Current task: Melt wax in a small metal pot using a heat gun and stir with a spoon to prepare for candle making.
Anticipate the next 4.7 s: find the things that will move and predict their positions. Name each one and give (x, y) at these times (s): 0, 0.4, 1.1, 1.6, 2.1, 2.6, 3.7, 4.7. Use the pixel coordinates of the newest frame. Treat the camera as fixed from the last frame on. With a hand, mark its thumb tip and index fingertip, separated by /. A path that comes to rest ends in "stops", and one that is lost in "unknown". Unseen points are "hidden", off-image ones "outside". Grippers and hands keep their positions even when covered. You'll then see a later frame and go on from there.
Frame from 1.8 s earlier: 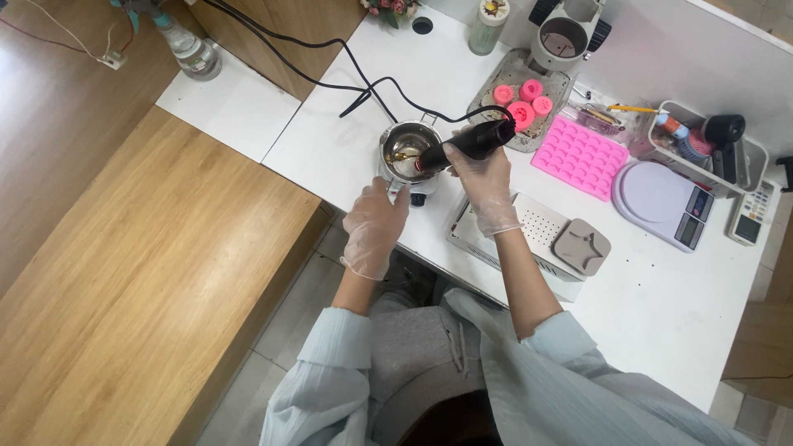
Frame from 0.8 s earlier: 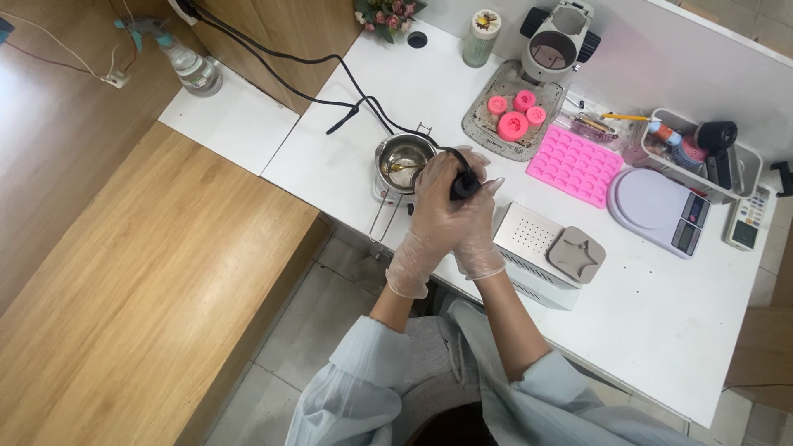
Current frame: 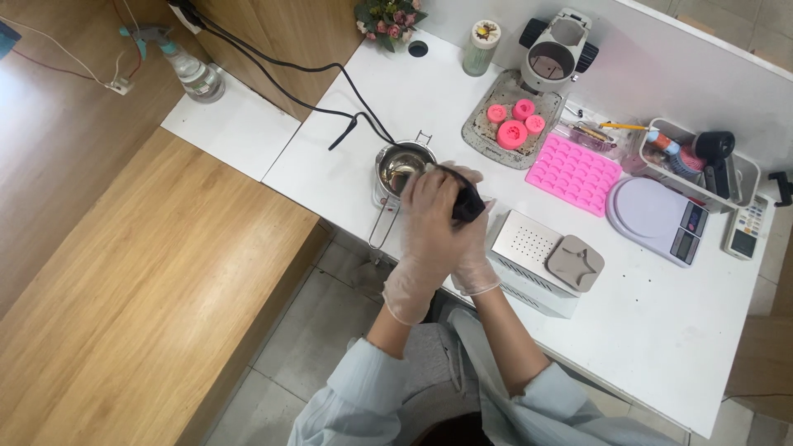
black heat gun with red nozzle: (458, 198) (326, 219) (260, 268) (273, 252) (259, 243) (264, 237) stops
left hand: (497, 210)/(475, 183) (334, 227)/(327, 212) (214, 264)/(232, 263) (236, 248)/(247, 245) (213, 274)/(237, 258) (235, 275)/(260, 257) (395, 231)/(378, 206) (394, 228)/(379, 206)
right hand: (451, 208)/(440, 193) (363, 241)/(376, 195) (476, 282)/(467, 268) (474, 272)/(460, 265) (470, 256)/(463, 245) (449, 175)/(458, 175) (415, 154)/(410, 158) (428, 168)/(426, 171)

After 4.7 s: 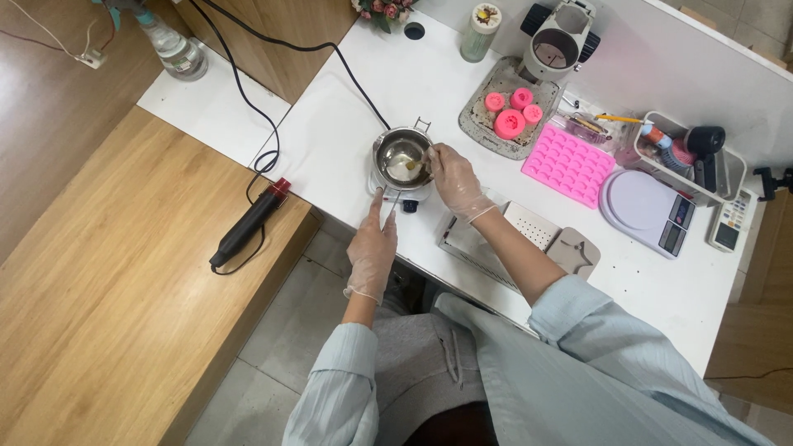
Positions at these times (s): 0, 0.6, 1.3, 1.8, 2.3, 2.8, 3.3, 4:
right hand: (432, 151)/(429, 155) (429, 144)/(426, 155) (431, 148)/(429, 142) (429, 151)/(429, 152) (430, 153)/(429, 154) (429, 149)/(427, 155) (429, 144)/(427, 149) (429, 135)/(426, 146)

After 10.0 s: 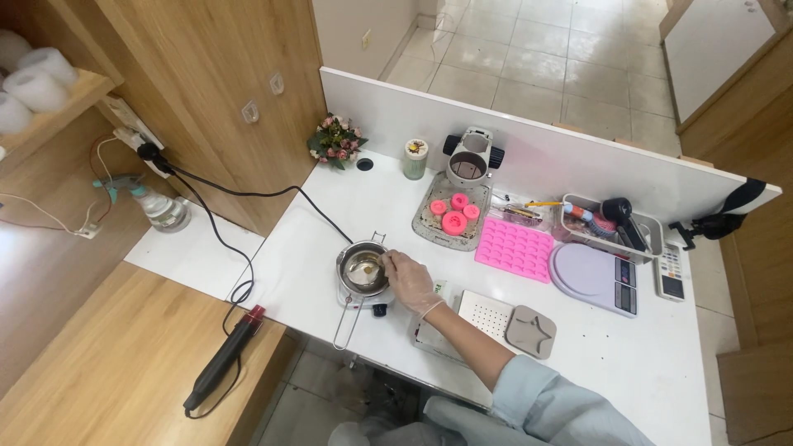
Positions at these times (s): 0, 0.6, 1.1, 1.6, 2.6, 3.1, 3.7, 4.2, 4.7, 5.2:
gold metal spoon: (377, 265) (373, 268) (369, 259) (372, 261) (362, 265) (358, 267) (361, 272) (355, 267) (360, 271) (360, 275)
right hand: (386, 259)/(385, 260) (384, 261)/(383, 263) (377, 257)/(376, 257) (379, 254)/(377, 257) (363, 258)/(366, 259) (353, 265)/(359, 261) (358, 251)/(363, 249) (355, 260)/(360, 256) stops

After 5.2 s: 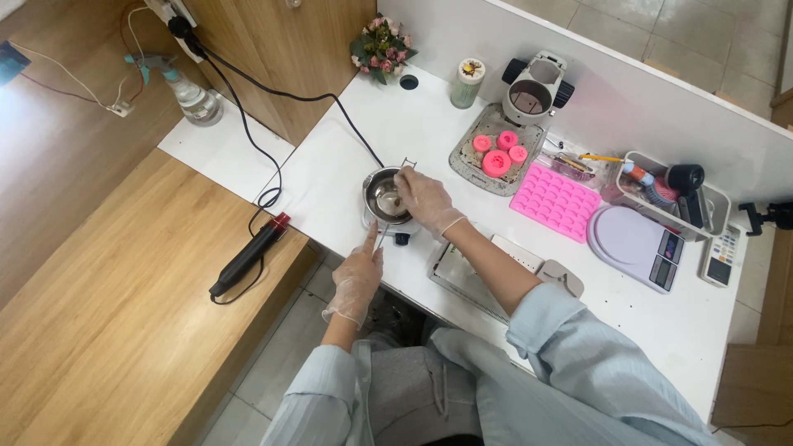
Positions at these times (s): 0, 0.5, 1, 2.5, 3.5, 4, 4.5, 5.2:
left hand: (381, 251)/(372, 220) (381, 254)/(366, 220) (411, 259)/(383, 219) (502, 298)/(498, 283) (475, 268)/(483, 258) (448, 261)/(452, 253) (464, 266)/(472, 246) (466, 275)/(482, 249)
right hand: (398, 178)/(403, 178) (423, 185)/(443, 161) (428, 207)/(459, 148) (443, 203)/(478, 160) (435, 240)/(447, 218) (421, 212)/(430, 187) (413, 205)/(428, 163) (417, 216)/(433, 178)

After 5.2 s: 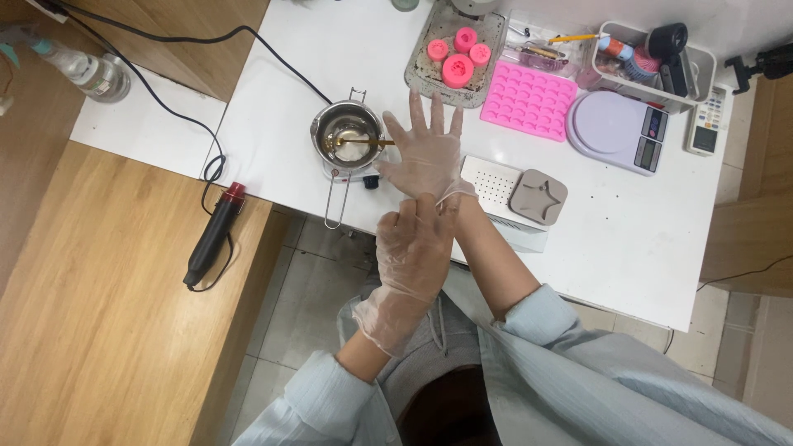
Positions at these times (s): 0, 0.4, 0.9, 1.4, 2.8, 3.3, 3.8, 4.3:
left hand: (439, 226)/(451, 195) (441, 231)/(452, 198) (441, 228)/(451, 195) (448, 233)/(457, 199) (471, 234)/(484, 209) (464, 234)/(475, 206) (460, 231)/(467, 206) (476, 284)/(480, 258)
right hand: (377, 165)/(388, 115) (370, 155)/(380, 84) (374, 167)/(386, 137) (366, 173)/(366, 110) (391, 156)/(414, 94) (384, 170)/(389, 128) (380, 187)/(373, 161) (390, 165)/(402, 134)

